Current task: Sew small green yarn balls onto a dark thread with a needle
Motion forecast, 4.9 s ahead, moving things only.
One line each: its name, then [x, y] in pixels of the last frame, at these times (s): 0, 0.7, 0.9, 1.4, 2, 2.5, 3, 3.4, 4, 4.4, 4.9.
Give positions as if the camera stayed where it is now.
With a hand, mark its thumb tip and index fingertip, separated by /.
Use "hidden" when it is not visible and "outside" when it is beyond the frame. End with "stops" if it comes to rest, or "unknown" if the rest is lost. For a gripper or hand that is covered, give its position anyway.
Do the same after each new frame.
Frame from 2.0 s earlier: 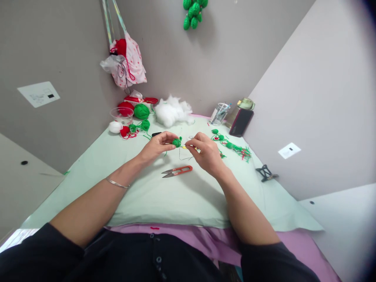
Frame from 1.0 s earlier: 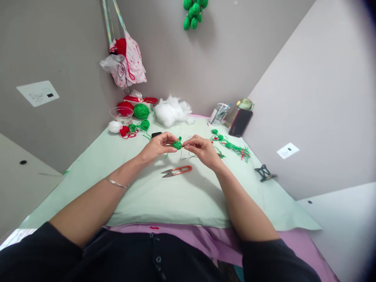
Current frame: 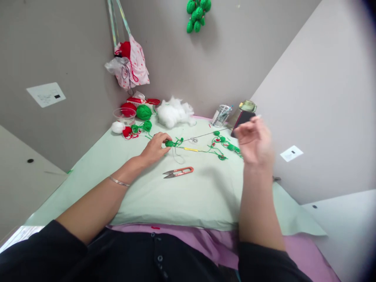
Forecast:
small green yarn ball: [169, 143] [174, 142] [176, 144] [176, 145] [178, 146] [176, 149] [156, 136] [171, 140] [171, 145] [173, 145] [167, 141]
orange thread snips: [179, 172] [179, 172] [179, 172] [179, 172] [179, 172] [179, 172] [179, 172] [179, 172] [179, 172] [179, 172] [179, 158]
needle with dark thread: [206, 135] [191, 158] [181, 154] [180, 154] [185, 155] [179, 159] [189, 155] [196, 152] [177, 147] [192, 158] hidden
left hand: [168, 148]/[171, 143] [177, 147]/[175, 140] [179, 148]/[177, 141] [178, 150]/[179, 143] [182, 152]/[180, 144] [181, 153]/[180, 148] [159, 139]/[161, 135] [174, 144]/[175, 137] [175, 147]/[178, 142] [175, 149]/[177, 143] [169, 144]/[170, 139]
right hand: [256, 120]/[251, 123] [198, 138]/[196, 140] [185, 147]/[182, 149] [185, 148]/[182, 151] [183, 148]/[184, 149] [182, 147]/[180, 149] unknown

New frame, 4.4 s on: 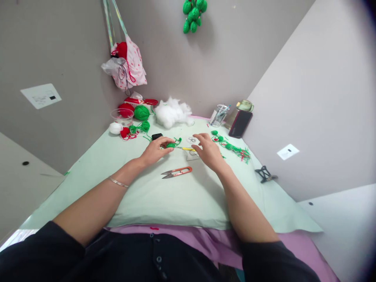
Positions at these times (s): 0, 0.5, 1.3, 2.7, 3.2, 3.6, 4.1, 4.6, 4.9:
small green yarn ball: [171, 146] [165, 141] [169, 143] [170, 141] [157, 143] [141, 141] stops
orange thread snips: [177, 172] [177, 159] [178, 149] [173, 166] stops
needle with dark thread: [190, 157] hidden hidden [181, 155] [183, 150] [178, 149] [195, 150] [194, 146] [197, 145]
left hand: [174, 149]/[175, 143] [168, 144]/[169, 139] [172, 145]/[171, 141] [173, 143]/[172, 137] [164, 145]/[165, 137] [176, 147]/[176, 150] [177, 145]/[178, 147] [176, 150]/[172, 153] [174, 148]/[170, 151]
right hand: [191, 147]/[189, 140] [177, 156]/[174, 162] [176, 146]/[176, 154] [177, 149]/[175, 140] [183, 144]/[184, 148] [179, 149]/[179, 153] [176, 154]/[174, 160] [181, 149]/[180, 155] [181, 149]/[179, 156]

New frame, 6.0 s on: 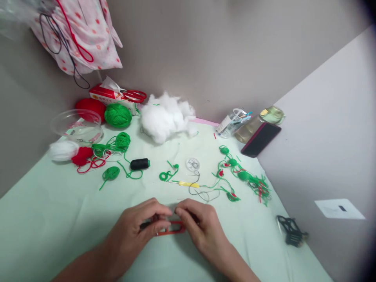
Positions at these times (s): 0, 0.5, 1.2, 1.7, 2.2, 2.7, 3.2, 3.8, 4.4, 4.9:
needle with dark thread: [201, 193] [181, 204] [169, 215] [171, 207] [165, 212] [167, 212] [192, 223] [181, 228] [169, 216] [168, 213]
left hand: [166, 217]/[170, 215] [165, 210]/[165, 220] [169, 225]/[162, 220] [159, 216]/[156, 194] [161, 220]/[161, 215] [167, 223]/[166, 218] [169, 223]/[159, 214] [173, 236]/[163, 223] [160, 219]/[147, 204] [143, 208]/[134, 192]
right hand: [179, 209]/[177, 221] [182, 207]/[182, 219] [174, 220]/[172, 224] [180, 219]/[177, 218] [171, 218]/[167, 222] [169, 217]/[166, 219] outside/[251, 243] [194, 272]/[189, 216] [182, 235]/[177, 231] [203, 194]/[195, 188]

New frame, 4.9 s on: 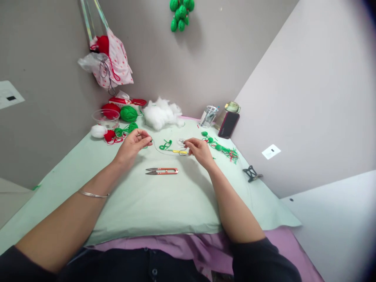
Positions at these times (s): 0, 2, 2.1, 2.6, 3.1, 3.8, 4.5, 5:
small green yarn ball: [219, 147] [219, 147] [219, 147] [218, 145] [217, 126] [154, 138] [156, 140] [159, 146]
needle with dark thread: [166, 154] [179, 131] [179, 134] [173, 161] [169, 161] [155, 161] stops
left hand: [153, 139]/[148, 137] [117, 122]/[114, 120] [115, 121]/[113, 121] [143, 149]/[149, 150] [155, 142]/[158, 143] [153, 135]/[157, 134] [155, 137]/[158, 137] [162, 146]/[161, 142]
right hand: [185, 143]/[182, 145] [243, 131]/[245, 136] [242, 133]/[243, 136] [219, 147]/[218, 145] [215, 129]/[216, 128] [176, 143]/[168, 134] [165, 149]/[164, 152] [165, 151]/[165, 155]

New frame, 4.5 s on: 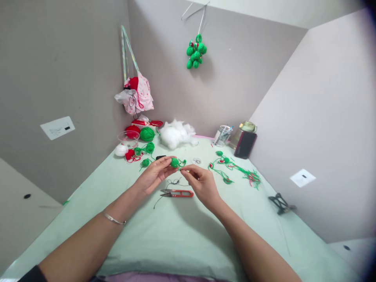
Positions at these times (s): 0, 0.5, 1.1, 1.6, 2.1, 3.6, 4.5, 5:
small green yarn ball: [175, 163] [177, 168] [178, 168] [177, 167] [181, 170] [183, 171] hidden hidden
left hand: [173, 159]/[175, 159] [179, 168]/[177, 163] [177, 165]/[175, 162] [176, 167]/[175, 161] [182, 173]/[176, 168] [185, 176]/[179, 168] unknown
right hand: [182, 171]/[180, 174] [181, 173]/[181, 177] [179, 174]/[181, 175] [182, 176]/[180, 174] [185, 176]/[185, 177] [189, 173]/[189, 174] unknown

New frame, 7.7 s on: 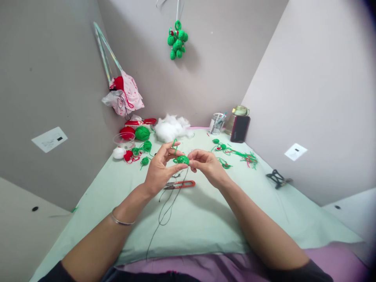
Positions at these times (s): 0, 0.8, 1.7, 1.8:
left hand: [188, 165]/[179, 145] [187, 163]/[177, 147] [184, 169]/[180, 158] [184, 172]/[180, 163]

